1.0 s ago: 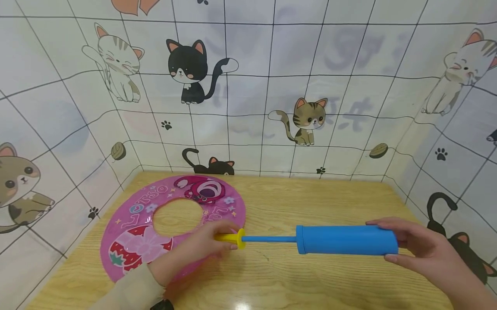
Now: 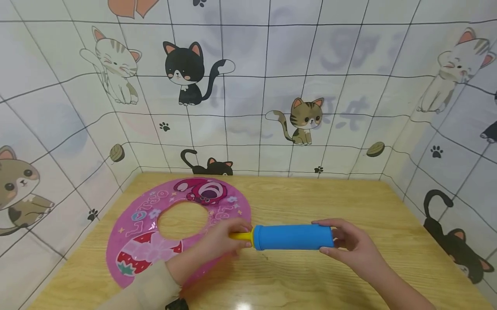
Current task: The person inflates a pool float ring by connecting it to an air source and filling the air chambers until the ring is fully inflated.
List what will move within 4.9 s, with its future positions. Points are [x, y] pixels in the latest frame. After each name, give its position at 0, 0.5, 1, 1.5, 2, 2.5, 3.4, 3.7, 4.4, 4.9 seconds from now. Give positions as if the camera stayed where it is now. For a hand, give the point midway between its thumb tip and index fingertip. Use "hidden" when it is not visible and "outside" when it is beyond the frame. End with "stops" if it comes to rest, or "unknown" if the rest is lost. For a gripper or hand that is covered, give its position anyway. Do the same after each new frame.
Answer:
blue hand pump with yellow nozzle: [283, 237] [291, 239] [321, 241] [322, 249] [289, 248] [285, 246] [326, 245] [310, 243] [278, 246] [306, 248]
left hand: [255, 237] [249, 239] [241, 239] [240, 239] [250, 241] [252, 245] [240, 241] [243, 241] [255, 245] [244, 244]
right hand: [322, 235] [336, 245] [370, 246] [372, 253] [332, 253] [330, 251] [373, 247] [356, 246] [323, 252] [354, 252]

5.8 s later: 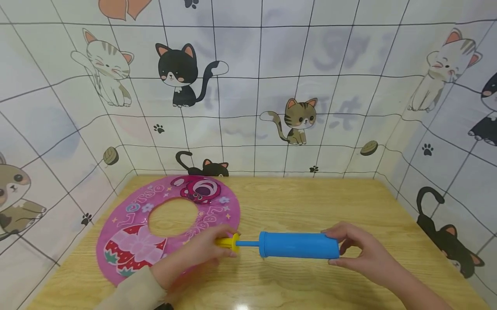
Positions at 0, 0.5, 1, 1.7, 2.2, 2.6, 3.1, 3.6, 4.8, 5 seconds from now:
blue hand pump with yellow nozzle: [287, 245] [269, 247] [296, 243] [302, 246] [276, 248] [277, 249] [309, 250] [302, 250] [288, 242] [299, 242]
left hand: [241, 245] [247, 247] [237, 239] [235, 241] [246, 244] [246, 246] [234, 244] [238, 245] [236, 240] [231, 240]
right hand: [330, 248] [311, 251] [341, 247] [344, 250] [316, 252] [319, 253] [355, 251] [348, 251] [330, 244] [342, 243]

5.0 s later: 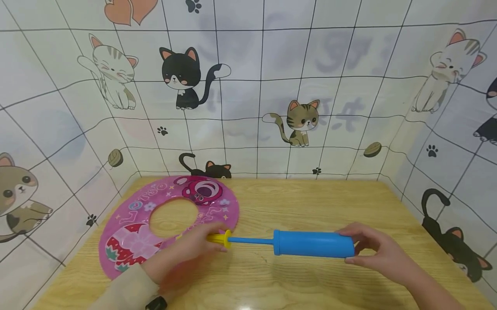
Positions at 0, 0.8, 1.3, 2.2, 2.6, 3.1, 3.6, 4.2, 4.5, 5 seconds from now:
blue hand pump with yellow nozzle: [302, 244] [287, 245] [267, 244] [307, 246] [307, 242] [281, 237] [273, 232] [309, 233] [314, 232] [289, 232]
left hand: [233, 242] [239, 242] [245, 244] [228, 243] [232, 239] [245, 239] [251, 233] [238, 231] [235, 231] [244, 233]
right hand: [345, 245] [327, 249] [306, 247] [348, 247] [350, 243] [321, 237] [313, 232] [350, 234] [354, 233] [327, 233]

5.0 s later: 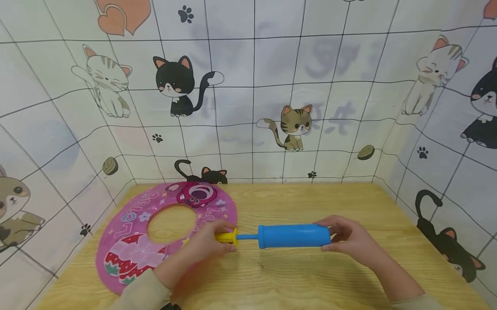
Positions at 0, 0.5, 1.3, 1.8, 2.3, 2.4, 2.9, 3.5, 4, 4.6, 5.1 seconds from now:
blue hand pump with yellow nozzle: [284, 236] [268, 238] [309, 241] [295, 241] [265, 240] [264, 239] [285, 239] [307, 243] [276, 242] [268, 241] [299, 240]
right hand: [322, 236] [306, 238] [351, 240] [336, 241] [306, 238] [305, 238] [326, 238] [351, 243] [317, 243] [309, 240] [343, 238]

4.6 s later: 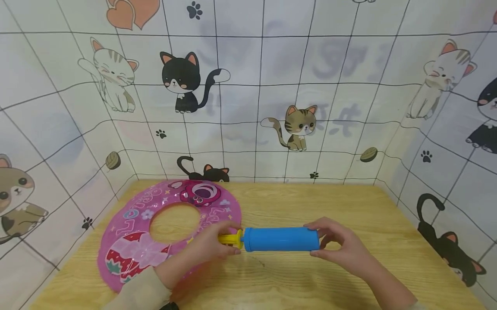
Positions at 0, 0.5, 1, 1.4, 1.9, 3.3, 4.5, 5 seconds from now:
blue hand pump with yellow nozzle: [271, 239] [302, 239] [303, 244] [280, 242] [266, 241] [285, 247] [293, 243] [302, 245]
left hand: [244, 240] [233, 239] [232, 240] [237, 241] [244, 241] [237, 242] [231, 239] [227, 241]
right hand: [313, 239] [346, 239] [346, 244] [322, 243] [308, 243] [326, 249] [332, 243] [342, 246]

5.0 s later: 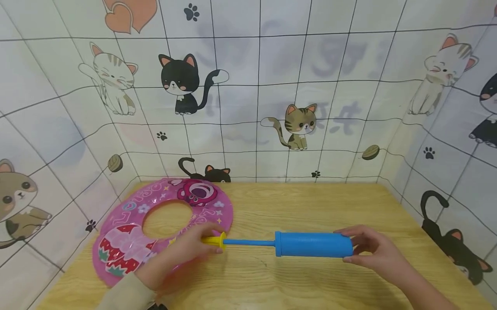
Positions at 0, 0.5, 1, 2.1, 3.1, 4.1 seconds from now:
blue hand pump with yellow nozzle: [303, 245] [276, 245] [264, 244] [306, 242] [266, 248] [308, 248]
left hand: [228, 241] [237, 245] [242, 245] [229, 240] [244, 244] [227, 241]
right hand: [344, 245] [317, 247] [306, 246] [350, 241] [307, 250] [350, 250]

